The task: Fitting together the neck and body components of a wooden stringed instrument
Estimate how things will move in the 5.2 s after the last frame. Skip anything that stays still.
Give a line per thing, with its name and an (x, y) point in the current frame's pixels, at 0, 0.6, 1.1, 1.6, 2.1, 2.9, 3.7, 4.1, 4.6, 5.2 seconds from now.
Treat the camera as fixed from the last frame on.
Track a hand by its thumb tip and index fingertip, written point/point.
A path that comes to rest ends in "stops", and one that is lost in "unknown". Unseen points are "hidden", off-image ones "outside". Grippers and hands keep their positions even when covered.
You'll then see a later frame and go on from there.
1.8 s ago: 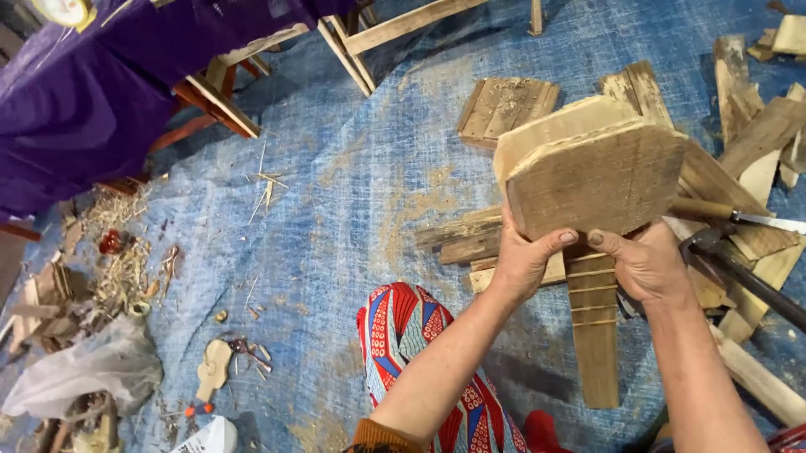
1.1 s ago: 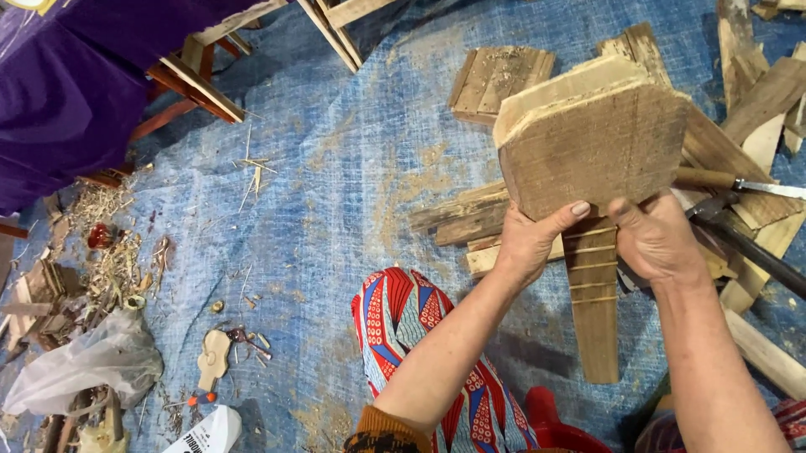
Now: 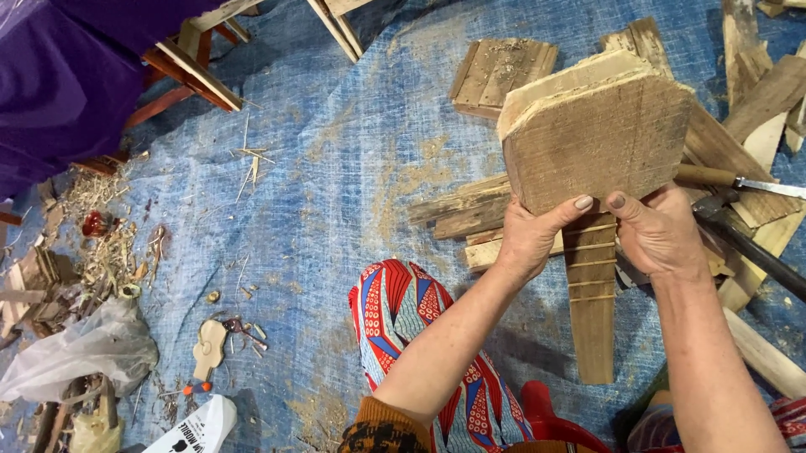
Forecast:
darker octagonal wooden plate: (598, 143) (597, 151) (533, 160) (499, 187) (475, 195) (479, 208) (511, 212) (508, 215) (503, 195) (489, 217)
pale octagonal wooden plate: (567, 83) (584, 77) (547, 97) (535, 147) (527, 153) (628, 109) (594, 185) (577, 203) (581, 171) (697, 154)
brown fretted wooden neck: (591, 287) (586, 281) (573, 273) (543, 239) (523, 217) (545, 244) (575, 243) (551, 231) (564, 231) (558, 244)
left hand: (582, 207)/(567, 181) (572, 212)/(566, 193) (522, 197)/(541, 187) (502, 204)/(511, 188) (491, 202)/(505, 193) (491, 176)/(522, 166) (517, 199)/(549, 169) (502, 195)/(539, 173) (480, 179)/(524, 164) (470, 180)/(528, 162)
right hand: (615, 203)/(617, 162) (599, 218)/(606, 178) (550, 209)/(587, 176) (502, 232)/(569, 193) (519, 234)/(560, 183) (678, 152)/(659, 148) (607, 131)/(577, 143) (573, 144)/(575, 153) (623, 241)/(591, 150) (758, 79)/(690, 106)

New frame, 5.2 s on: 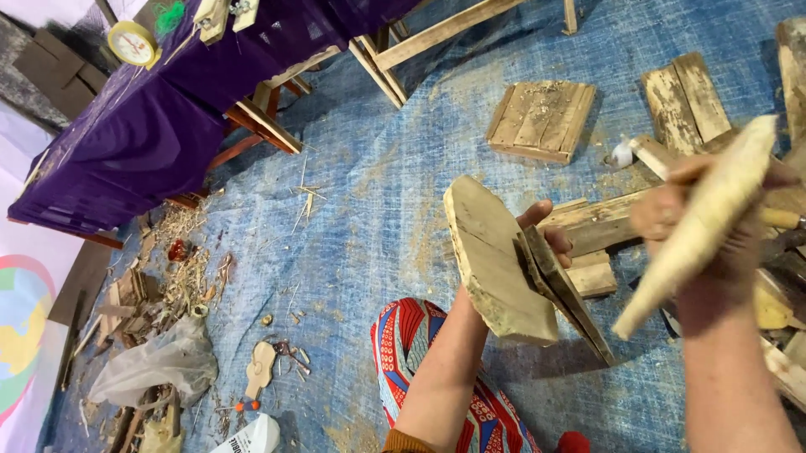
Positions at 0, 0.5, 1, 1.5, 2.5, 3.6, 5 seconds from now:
darker octagonal wooden plate: (497, 260) (539, 302) (525, 236) (560, 205) (586, 210) (598, 194) (589, 168)
pale octagonal wooden plate: (699, 226) (613, 278) (564, 186) (563, 144) (569, 141) (574, 124) (491, 141)
brown fretted wooden neck: (567, 296) (590, 317) (571, 306) (560, 295) (542, 305) (548, 295) (581, 288)
left hand: (482, 222)/(540, 209) (527, 259)/(564, 220) (521, 255)/(534, 227) (534, 243)/(538, 218) (537, 258)/(520, 188) (550, 245)/(529, 185) (575, 250)/(558, 204)
right hand: (762, 158)/(693, 177) (603, 154)/(543, 183) (687, 191)/(592, 163) (629, 215)/(622, 174) (594, 256)/(621, 204) (588, 245)/(617, 201) (639, 202)/(658, 162)

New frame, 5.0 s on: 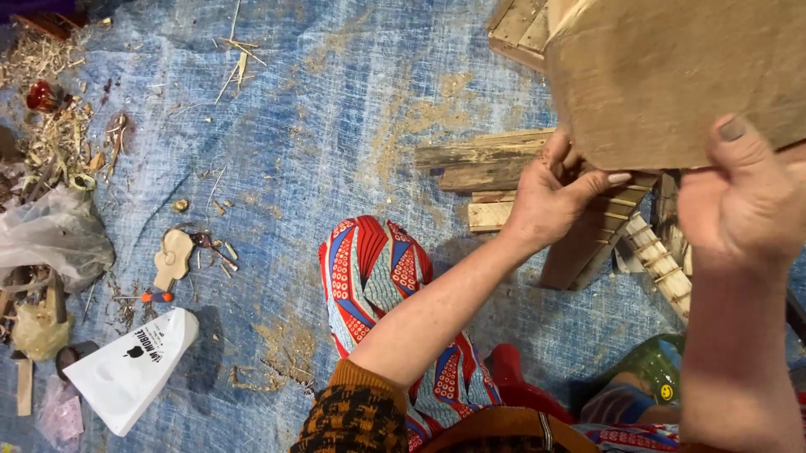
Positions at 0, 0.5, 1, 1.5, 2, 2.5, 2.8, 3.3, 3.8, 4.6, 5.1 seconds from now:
darker octagonal wooden plate: (680, 78) (702, 141) (612, 203) (588, 256) stops
pale octagonal wooden plate: (564, 13) (589, 117) (601, 164) (594, 191) stops
brown fretted wooden neck: (598, 224) (562, 195) (531, 200) (543, 245) (535, 226) (541, 223) (537, 230) (541, 240) (545, 238) (552, 224) (594, 197)
left hand: (605, 181)/(597, 122) (558, 168)/(551, 139) (510, 153)/(497, 126) (521, 197)/(504, 177) (521, 180)/(496, 167) (553, 185)/(532, 173) (535, 182)/(526, 173) (536, 188)/(536, 200) (549, 196)/(540, 196) (549, 182)/(546, 165) (531, 93)/(535, 68)
right hand: (723, 133)/(765, 84) (739, 163)/(742, 144) (630, 205)/(628, 205) (553, 243)/(575, 188) (515, 252)/(549, 189) (525, 246)/(566, 196) (555, 238)/(574, 197) (505, 185)/(532, 139) (516, 184)/(531, 144) (549, 255)/(586, 183) (628, 269)/(617, 240)

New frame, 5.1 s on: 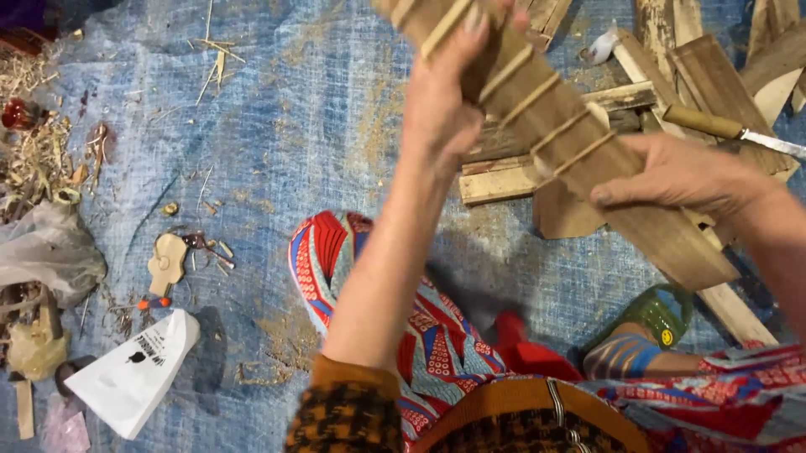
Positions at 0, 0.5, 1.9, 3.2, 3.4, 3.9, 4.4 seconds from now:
pale octagonal wooden plate: (572, 137) (572, 137) (572, 137) (572, 137) (572, 137) (527, 120) (467, 70)
brown fretted wooden neck: (560, 132) (700, 74) (635, 131) (592, 159) (595, 162) (574, 189) (558, 203)
stack of weathered planks: (523, 151) (523, 151) (513, 128) (505, 58) (508, 32) stops
left hand: (484, 25)/outside outside (477, 177)/(477, 122) (494, 176)/(496, 156) (505, 180)/(505, 168) (520, 144)/(513, 151) (447, 129)/(445, 137)
right hand: (600, 203)/(590, 178) (665, 148)/(652, 117) (624, 196)/(627, 191) (593, 216)/(589, 213) (594, 218)/(589, 214) (578, 246)/(572, 244) (561, 250)/(557, 249)

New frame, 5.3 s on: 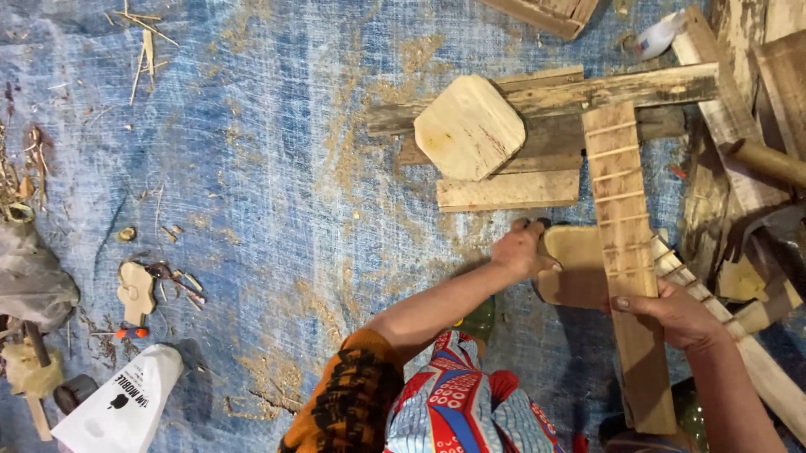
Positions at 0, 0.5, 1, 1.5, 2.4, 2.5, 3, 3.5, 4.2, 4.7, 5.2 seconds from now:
darker octagonal wooden plate: (583, 267) (492, 231) (506, 228) (550, 217) (570, 184) (576, 201) (606, 189) (631, 106) (589, 141) (562, 129) (571, 137)
brown fretted wooden neck: (628, 264) (598, 249) (583, 271) stops
left hand: (551, 268)/(540, 230) (470, 236)/(458, 204) (474, 232)/(468, 222) (502, 217)/(501, 203) (512, 194)/(506, 190) (506, 187)/(504, 160) (543, 212)/(534, 197) (537, 211)/(533, 191) (533, 194)/(529, 172) (518, 181)/(513, 181) (523, 187)/(520, 174)
right hand: (623, 306)/(613, 295) (593, 288)/(585, 276) (625, 284)/(633, 276) (587, 219)/(581, 205) (605, 225)/(604, 188) (617, 238)/(609, 210) (644, 217)/(653, 174) (682, 113)/(674, 81) (646, 126)/(638, 89) (627, 158)/(616, 128) (615, 178)/(612, 148)

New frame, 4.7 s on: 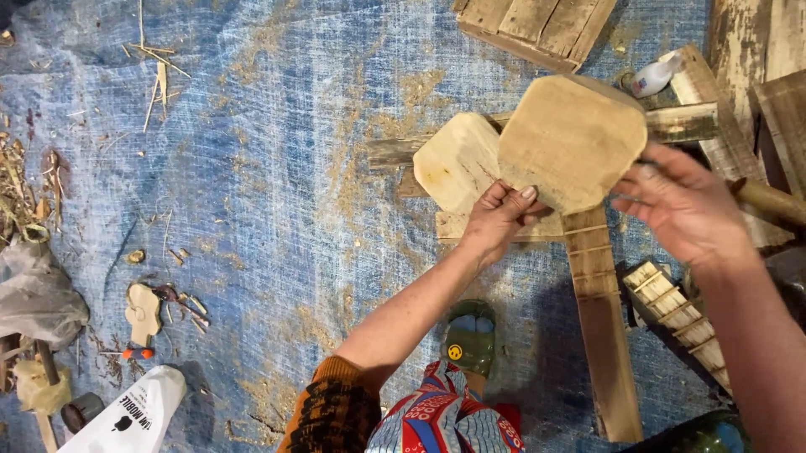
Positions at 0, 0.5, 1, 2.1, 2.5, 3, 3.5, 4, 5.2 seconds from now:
darker octagonal wooden plate: (572, 143) (581, 151) (603, 157) (632, 208) (561, 171) (583, 192) (602, 110) (595, 113) (577, 119)
left hand: (527, 195)/(523, 194) (533, 201)/(530, 188) (498, 172)/(537, 192) (545, 221)/(545, 230) (531, 207)/(562, 217) (511, 188)/(514, 177) (545, 202)/(537, 192) (562, 205)/(550, 183) (571, 187)/(554, 204)
right hand: (639, 172)/(627, 142) (627, 192)/(623, 162) (648, 216)/(660, 190) (675, 229)/(670, 215) (608, 196)/(607, 176) (618, 240)/(602, 199) (644, 131)/(649, 75) (645, 117)/(649, 78) (627, 127)/(631, 97)

